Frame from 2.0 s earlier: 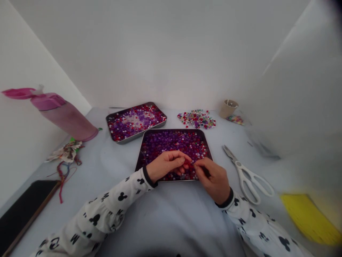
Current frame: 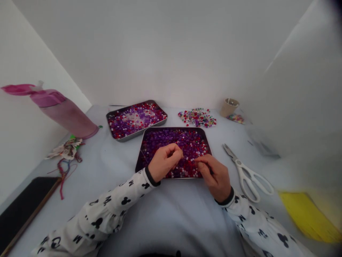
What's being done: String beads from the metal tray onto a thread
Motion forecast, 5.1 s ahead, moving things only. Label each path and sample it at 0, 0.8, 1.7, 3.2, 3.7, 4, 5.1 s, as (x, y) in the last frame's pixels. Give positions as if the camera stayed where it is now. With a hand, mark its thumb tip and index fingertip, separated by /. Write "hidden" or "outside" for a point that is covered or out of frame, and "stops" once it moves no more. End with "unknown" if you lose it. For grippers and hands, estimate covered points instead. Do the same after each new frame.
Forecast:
thin beading thread: (190, 159) (195, 162) (195, 161) (193, 161) (197, 158) stops
left hand: (183, 153)/(181, 160) (176, 144)/(174, 150) (169, 151)/(174, 152) (177, 150)/(187, 147) (168, 139)/(173, 133) (173, 144)/(175, 140) (169, 146)/(174, 146)

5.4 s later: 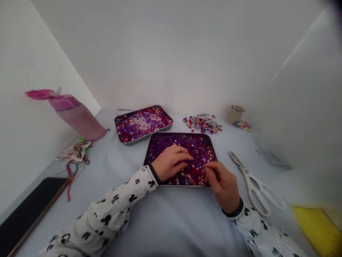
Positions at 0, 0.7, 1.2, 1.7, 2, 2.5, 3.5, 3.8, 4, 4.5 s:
small amber bead: hidden hidden hidden hidden hidden hidden (190, 156) (195, 163) (197, 165) (198, 167)
left hand: (187, 163)/(194, 160) (171, 148)/(181, 147) (168, 146)/(175, 139) (175, 150)/(179, 147) (176, 151)/(177, 151) (175, 151)/(178, 153) (189, 158)/(187, 155) (193, 162)/(194, 162) (196, 165)/(196, 165) (197, 168)/(197, 167)
right hand: (207, 170)/(204, 169) (206, 172)/(204, 171) (206, 172)/(202, 171) (207, 171)/(204, 169) (207, 170)/(204, 170) (207, 170)/(203, 170) (205, 171)/(201, 171) (205, 171)/(200, 172) (205, 172)/(200, 176) (203, 172)/(199, 176)

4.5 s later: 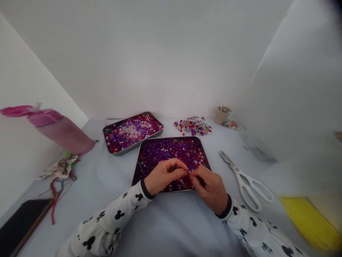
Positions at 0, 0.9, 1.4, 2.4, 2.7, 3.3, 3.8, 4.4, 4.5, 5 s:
thin beading thread: (190, 173) (188, 172) (186, 174) (189, 177) (191, 173) (195, 171) (193, 171) (194, 170) (196, 170) (198, 168)
left hand: (187, 172)/(188, 172) (187, 174)/(187, 171) (186, 171)/(185, 175) (189, 180)/(188, 185) (186, 174)/(184, 180) (172, 160)/(177, 149) (174, 158)/(179, 146) (182, 168)/(191, 159) (178, 166)/(191, 162) (172, 161)/(178, 168)
right hand: (194, 176)/(191, 180) (193, 176)/(189, 174) (191, 180)/(188, 175) (195, 178)/(190, 179) (198, 175)/(196, 178) (199, 173)/(195, 174) (198, 175)/(195, 176) (199, 173)/(196, 173) (201, 173)/(197, 172) (202, 172)/(199, 171)

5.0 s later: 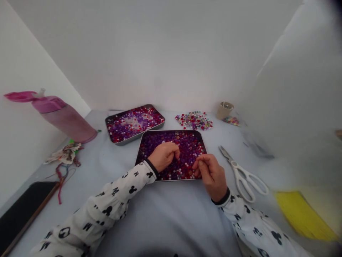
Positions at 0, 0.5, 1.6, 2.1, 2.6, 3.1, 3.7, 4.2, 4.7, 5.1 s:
thin beading thread: (197, 160) (196, 161) (190, 162) (189, 165) (189, 166) (189, 166) (189, 166) (188, 165) (189, 166) (180, 171)
small dark bead: hidden hidden (186, 157) (186, 159) (187, 162) (187, 162) (187, 164) (187, 165) hidden hidden
left hand: (171, 153)/(177, 160) (180, 145)/(185, 147) (186, 158)/(184, 157) (187, 159)/(185, 158) (188, 162)/(185, 161) (188, 163)/(185, 162) (190, 164)/(185, 162) (189, 163)/(186, 166) (188, 164)/(186, 168) (161, 176)/(159, 177)
right hand: (200, 163)/(197, 162) (199, 164)/(196, 165) (196, 165)/(192, 165) (194, 167)/(191, 170) (194, 168)/(192, 171) (194, 168)/(192, 172) (192, 168)/(191, 170) (192, 169)/(190, 167) (193, 168)/(189, 168) (200, 164)/(198, 165)

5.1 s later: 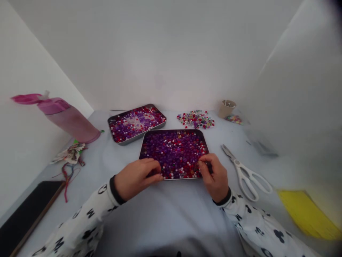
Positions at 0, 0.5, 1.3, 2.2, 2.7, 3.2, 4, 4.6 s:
thin beading thread: (182, 169) (168, 166) (171, 167) (193, 165) stops
left hand: (163, 175)/(161, 175) (142, 162)/(140, 165) (145, 168)/(144, 172) (179, 158)/(182, 151) (172, 140)/(179, 140) (156, 151)/(160, 140) (168, 151)/(171, 145) (178, 149)/(183, 144)
right hand: (202, 163)/(200, 163) (198, 169)/(195, 170) (199, 166)/(197, 167) stops

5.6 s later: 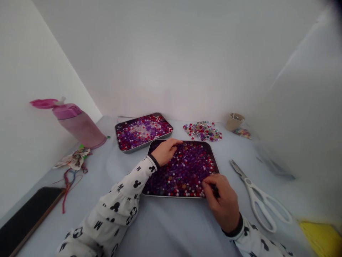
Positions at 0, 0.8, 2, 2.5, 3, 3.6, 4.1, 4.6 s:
small purple bead: hidden hidden hidden (201, 170) (202, 173) (202, 175) stops
left hand: (176, 147)/(183, 143) (183, 161)/(195, 154) (185, 166)/(185, 164) (201, 171)/(201, 169) (203, 172)/(203, 173) (203, 173)/(203, 176) (204, 176)/(200, 173) (205, 174)/(199, 174)
right hand: (207, 183)/(204, 185) (207, 184)/(205, 185) (207, 183)/(205, 185) (208, 181)/(205, 183) (211, 181)/(206, 182) (210, 181)/(204, 184) (206, 181)/(203, 177) (205, 183)/(202, 177)

